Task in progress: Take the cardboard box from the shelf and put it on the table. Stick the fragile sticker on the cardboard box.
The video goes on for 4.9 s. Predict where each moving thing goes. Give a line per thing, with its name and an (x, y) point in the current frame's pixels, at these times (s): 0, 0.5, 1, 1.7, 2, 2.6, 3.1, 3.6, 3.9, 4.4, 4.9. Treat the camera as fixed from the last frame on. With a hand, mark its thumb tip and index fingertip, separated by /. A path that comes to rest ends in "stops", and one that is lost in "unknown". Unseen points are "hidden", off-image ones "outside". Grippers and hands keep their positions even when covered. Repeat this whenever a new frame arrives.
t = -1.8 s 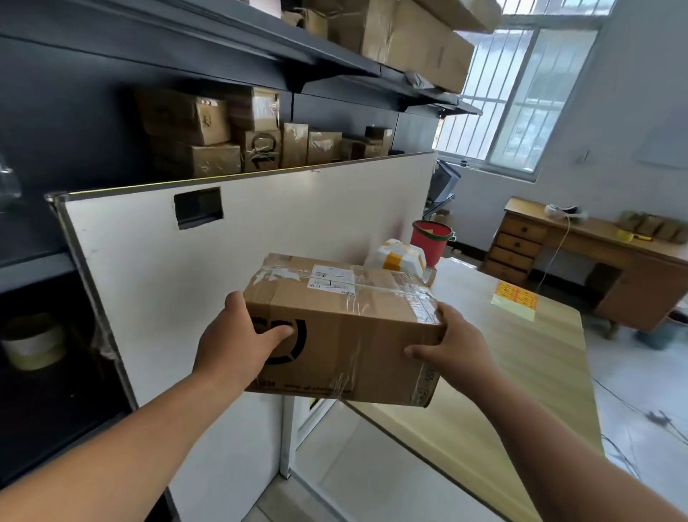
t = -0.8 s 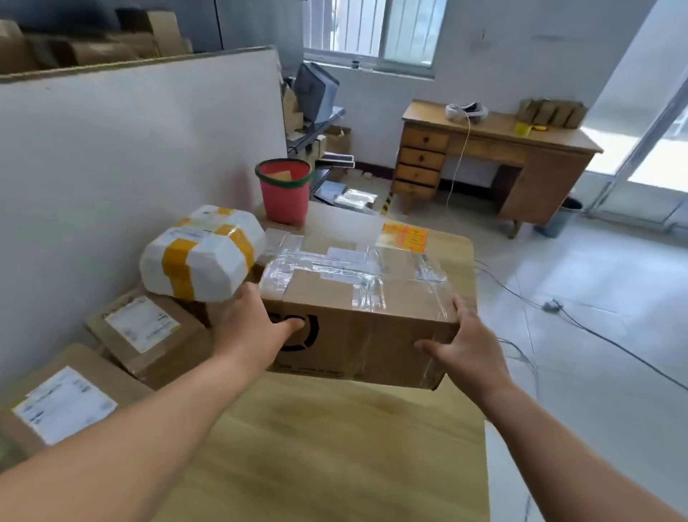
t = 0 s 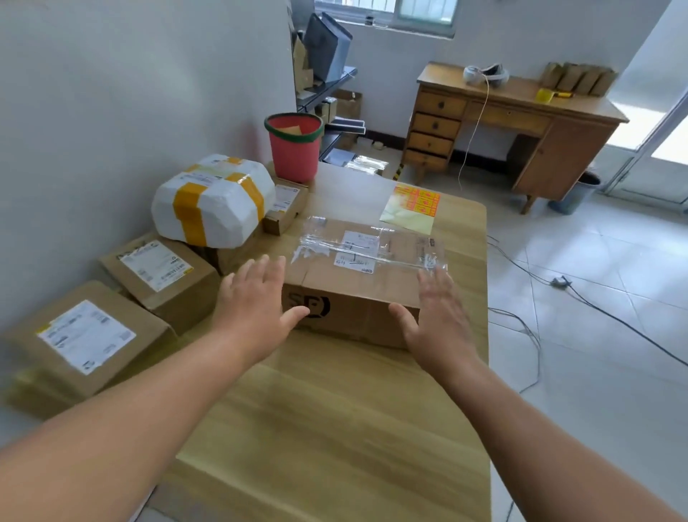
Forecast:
large SF cardboard box: (363, 280) (363, 280) (363, 280) (363, 280) (363, 280) (363, 280) (348, 285) (334, 292) (318, 297) (309, 294) (285, 320)
left hand: (308, 298)/(277, 246) (209, 431)/(140, 315) (358, 419)/(280, 321) (563, 324)/(489, 271) (478, 290)/(414, 264) (408, 283)/(353, 287) (387, 282)/(361, 296) (412, 239)/(354, 244) (396, 288)/(355, 252) (385, 287)/(348, 249) (414, 214)/(379, 192)
right hand: (394, 300)/(423, 263) (295, 401)/(340, 298) (485, 411)/(487, 329) (629, 307)/(608, 247) (535, 272)/(520, 230) (433, 246)/(424, 225) (411, 250)/(412, 239) (400, 234)/(382, 217) (394, 243)/(371, 223) (398, 245)/(382, 235) (414, 208)/(401, 197)

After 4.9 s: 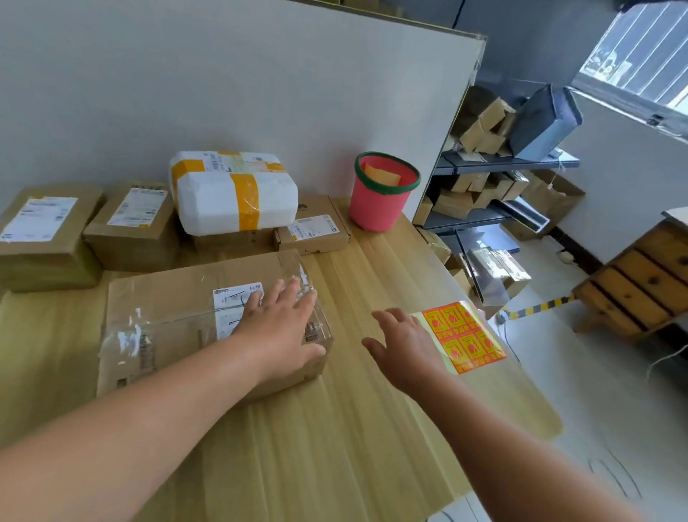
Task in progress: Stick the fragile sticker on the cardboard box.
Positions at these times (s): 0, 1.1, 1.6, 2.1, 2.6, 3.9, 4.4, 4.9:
yellow sheet of fragile stickers: (454, 338) (448, 347) (429, 303) (401, 277) (398, 298) (364, 308) (368, 352) (368, 352)
red and yellow fragile sticker: hidden hidden hidden hidden (419, 237) (430, 241) (373, 254) (304, 274)
left hand: (326, 339)/(315, 280) (453, 320)/(437, 288) (434, 285)/(407, 243) (394, 262)/(402, 259) (409, 246)/(416, 244) (344, 292)/(349, 288) (337, 255)/(351, 270) (289, 280)/(288, 283)
right hand: (363, 335)/(373, 310) (490, 324)/(490, 325) (477, 265)/(473, 265) (454, 229)/(456, 208) (409, 246)/(420, 242) (444, 236)/(439, 236) (391, 268)/(388, 263) (336, 270)/(335, 269)

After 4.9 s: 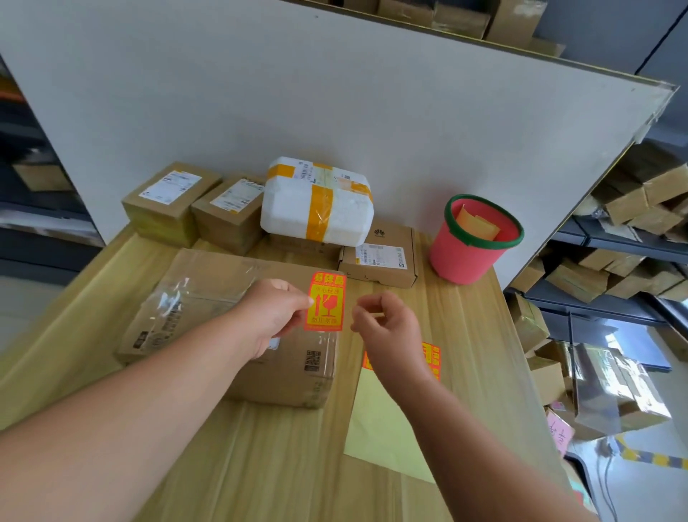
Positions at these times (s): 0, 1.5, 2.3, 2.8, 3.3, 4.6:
red and yellow fragile sticker: (326, 301) (341, 325) (338, 329) (337, 334) (335, 329) (536, 317)
left hand: (309, 302)/(306, 305) (302, 332)/(304, 300) (303, 333)/(303, 299) (317, 306)/(327, 294) (316, 324)/(321, 290) (248, 375)/(243, 291)
right hand: (355, 310)/(354, 308) (338, 312)/(336, 318) (332, 315)/(336, 316) (332, 310)/(328, 299) (330, 324)/(338, 295) (289, 381)/(346, 316)

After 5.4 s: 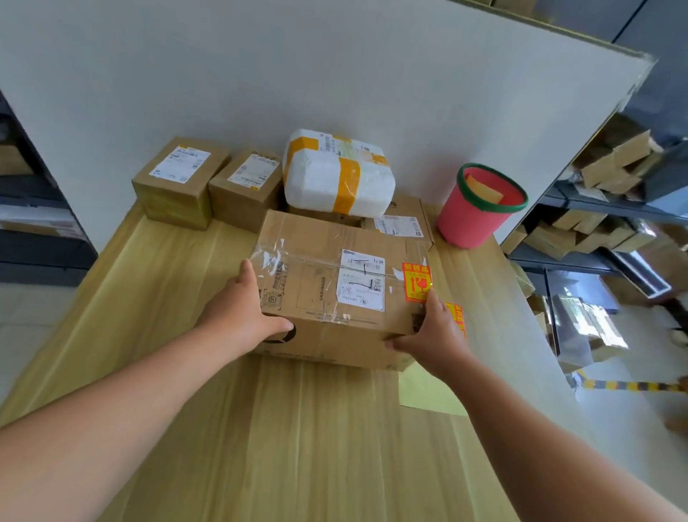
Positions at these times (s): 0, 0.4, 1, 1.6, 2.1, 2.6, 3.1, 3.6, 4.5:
large SF cardboard box: (342, 288) (457, 282) (501, 273) (497, 268) (503, 268) stops
white foam box with yellow tape: (339, 173) (339, 173) (339, 173) (339, 173) (339, 173) (341, 171) (339, 170) (323, 251) (327, 326)
left hand: (293, 322)/(250, 253) (421, 303)/(378, 238) (482, 287)/(448, 236) (481, 286)/(450, 235) (421, 235)/(395, 194) (329, 183)/(290, 141) (324, 183)/(290, 157) (307, 273)/(269, 248) (395, 371)/(369, 315)
right hand: (385, 344)/(420, 295) (503, 335)/(525, 293) (546, 309)/(560, 276) (532, 295)/(570, 257) (441, 226)/(458, 199) (374, 186)/(397, 183) (369, 185)/(383, 183) (365, 275)/(380, 257) (423, 390)/(436, 353)

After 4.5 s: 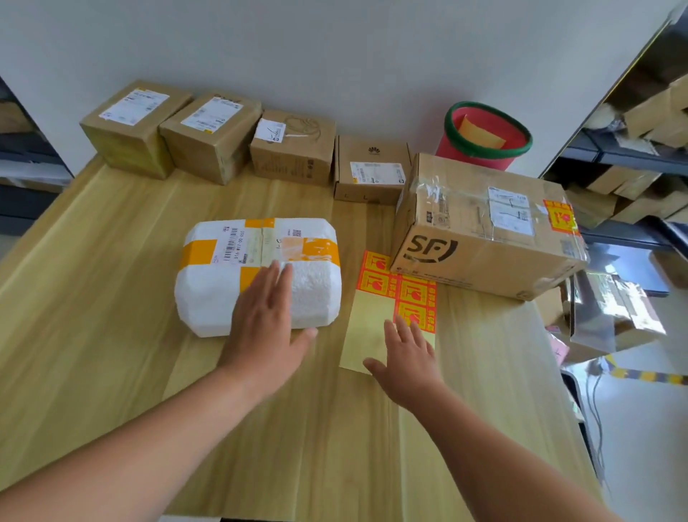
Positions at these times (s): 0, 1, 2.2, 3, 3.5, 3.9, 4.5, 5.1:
yellow sheet of fragile stickers: (387, 312) (387, 312) (387, 400) (391, 371) (380, 381) (381, 375) (376, 376) (373, 408)
red and yellow fragile sticker: hidden hidden hidden hidden hidden (396, 310) (454, 305) (331, 266)
left hand: (315, 325)/(286, 261) (384, 412)/(378, 357) (364, 355)/(354, 312) (379, 343)/(383, 343) (383, 332)/(387, 336) (375, 337)/(382, 339) (354, 353)/(361, 348) (306, 262)/(312, 281)
right hand: (366, 353)/(390, 314) (412, 382)/(454, 362) (396, 335)/(416, 310) (419, 322)/(433, 301) (379, 322)/(378, 319) (397, 315)/(389, 321) (476, 303)/(469, 311) (357, 291)/(349, 289)

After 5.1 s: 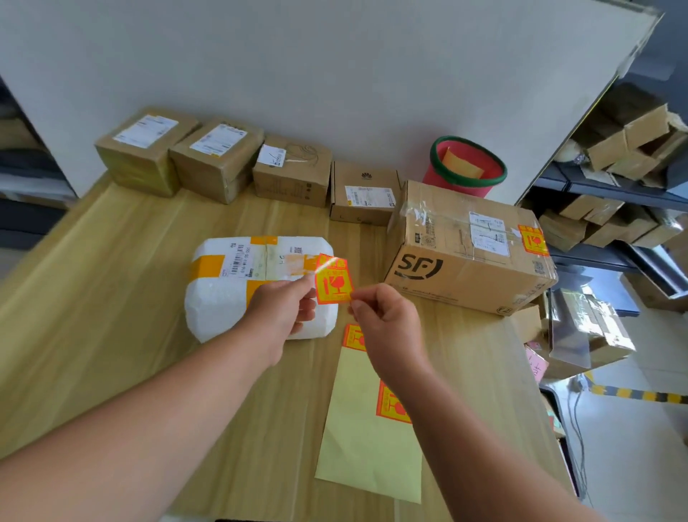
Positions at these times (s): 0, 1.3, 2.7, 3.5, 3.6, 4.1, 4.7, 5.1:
white foam box with yellow tape: (258, 282) (270, 284) (244, 252) stops
red and yellow fragile sticker: (333, 280) (311, 263) (246, 255) (247, 259) stops
left hand: (311, 276)/(316, 293) (246, 275)/(193, 266) (214, 242)/(213, 225) (229, 256)/(235, 243) (229, 258)/(235, 244) (243, 261)/(239, 246) (242, 274)/(244, 250) (240, 283)/(249, 260)
right hand: (356, 302)/(349, 300) (317, 267)/(323, 268) (259, 258)/(257, 259) (259, 260)/(259, 259) (258, 260)/(258, 258) (256, 253)/(262, 247) (257, 274)/(256, 255) (259, 287)/(250, 264)

